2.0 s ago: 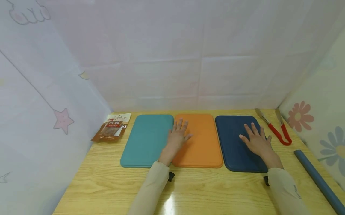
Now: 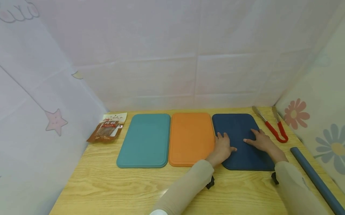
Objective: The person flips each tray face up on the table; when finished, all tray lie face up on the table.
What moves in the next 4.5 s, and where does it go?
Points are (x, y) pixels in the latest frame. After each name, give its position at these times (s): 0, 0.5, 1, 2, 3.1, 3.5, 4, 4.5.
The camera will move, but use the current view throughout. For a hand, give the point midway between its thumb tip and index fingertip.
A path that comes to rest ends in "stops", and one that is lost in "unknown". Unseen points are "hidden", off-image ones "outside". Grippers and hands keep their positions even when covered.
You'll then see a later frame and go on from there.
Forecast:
navy blue tray: (243, 140) (243, 139) (243, 140) (246, 139) (250, 137) (251, 136) (252, 135) (248, 132)
left hand: (227, 140) (226, 141) (225, 141) (226, 143) (234, 151) (240, 161) (240, 161) (236, 159)
right hand: (244, 135) (245, 133) (246, 133) (260, 128) (265, 123) (265, 119) (264, 114) (257, 106)

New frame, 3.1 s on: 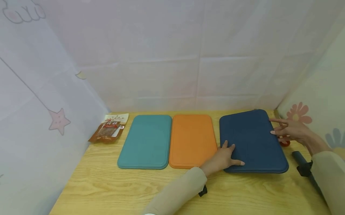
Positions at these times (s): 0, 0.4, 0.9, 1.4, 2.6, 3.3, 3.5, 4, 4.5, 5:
navy blue tray: (251, 140) (252, 139) (252, 138) (248, 135) (240, 131) (237, 132) (236, 132) (234, 132) (233, 134) (232, 136)
left hand: (235, 153) (240, 163) (240, 163) (237, 162) (239, 153) (239, 144) (238, 141) (235, 136) (234, 140) (229, 143)
right hand: (266, 125) (266, 122) (266, 116) (258, 109) (241, 105) (235, 106) (233, 106) (229, 107) (224, 109) (219, 112)

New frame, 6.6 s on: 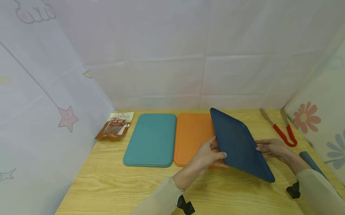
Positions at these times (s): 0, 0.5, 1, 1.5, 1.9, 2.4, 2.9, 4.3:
navy blue tray: (239, 143) (245, 146) (254, 145) stops
left hand: (217, 144) (217, 139) (222, 140) (221, 139) (222, 140) (223, 145) (224, 142) (180, 140)
right hand: (251, 145) (260, 142) (272, 138) (272, 135) (272, 136) (271, 138) (269, 136) (209, 133)

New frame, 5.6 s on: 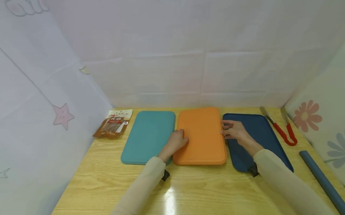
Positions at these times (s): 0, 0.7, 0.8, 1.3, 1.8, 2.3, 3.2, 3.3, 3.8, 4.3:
orange tray: (199, 136) (203, 136) (203, 135) (204, 135) (205, 134) (205, 132) (205, 130) (205, 130) (202, 128) (198, 126)
left hand: (182, 135) (187, 149) (188, 151) (188, 159) (189, 160) (190, 160) (194, 156) (195, 155) (195, 147) (193, 144)
right hand: (217, 127) (219, 123) (219, 122) (220, 119) (218, 113) (214, 110) (209, 107) (208, 107) (201, 106) (199, 105)

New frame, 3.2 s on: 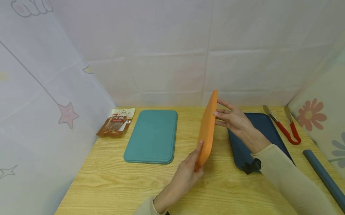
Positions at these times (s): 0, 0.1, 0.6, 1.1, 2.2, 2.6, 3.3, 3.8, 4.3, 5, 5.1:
orange tray: (207, 129) (207, 129) (204, 126) (200, 124) (198, 131) (197, 133) (201, 141) (202, 144) (204, 138) stops
left hand: (196, 155) (197, 153) (197, 146) (195, 143) (183, 139) (177, 137) (179, 132) (174, 128) (176, 127) (175, 134) (175, 134)
right hand: (211, 106) (210, 106) (203, 105) (201, 104) (208, 136) (208, 138) (213, 143) (217, 140) (223, 134) (221, 131) (221, 131)

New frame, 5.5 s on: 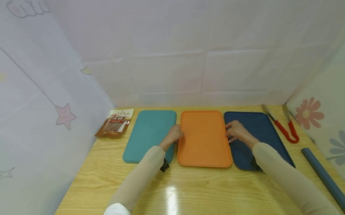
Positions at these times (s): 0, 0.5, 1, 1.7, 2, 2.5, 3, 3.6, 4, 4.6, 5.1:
left hand: (177, 134) (179, 134) (177, 135) (139, 130) (134, 133) (134, 136) (134, 136) (134, 135) (134, 133) (135, 135) (133, 144)
right hand: (221, 131) (218, 132) (214, 134) (181, 129) (169, 130) (163, 132) (162, 138) (159, 131) (166, 126) (169, 126) (169, 125)

